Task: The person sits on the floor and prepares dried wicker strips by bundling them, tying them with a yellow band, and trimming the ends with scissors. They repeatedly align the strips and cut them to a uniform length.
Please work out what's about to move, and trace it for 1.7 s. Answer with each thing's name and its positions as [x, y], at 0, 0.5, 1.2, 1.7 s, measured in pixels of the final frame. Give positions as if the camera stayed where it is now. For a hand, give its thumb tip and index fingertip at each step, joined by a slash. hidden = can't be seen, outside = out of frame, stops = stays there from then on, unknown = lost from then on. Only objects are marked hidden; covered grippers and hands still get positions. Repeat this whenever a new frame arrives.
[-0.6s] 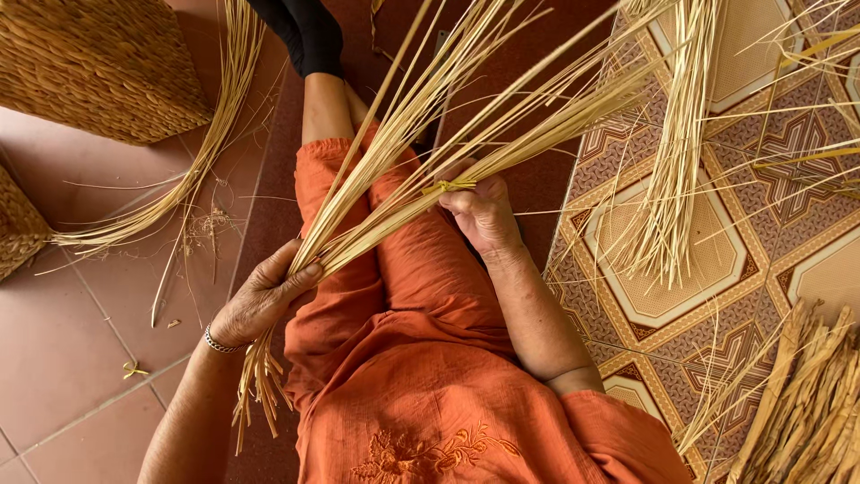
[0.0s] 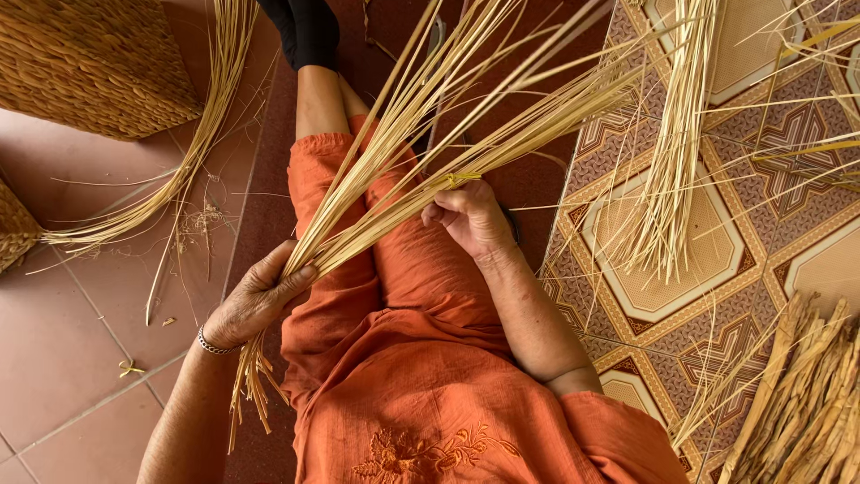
bundle of wicker strips with yellow band: [374, 219] [374, 223] [368, 219] [345, 222]
left hand: [312, 271]/[311, 276] [295, 285]/[300, 283] [260, 299]/[263, 300] [226, 306]/[233, 308]
right hand: [444, 196]/[444, 191] [470, 182]/[477, 190] [519, 182]/[558, 157] [622, 108]/[611, 116]

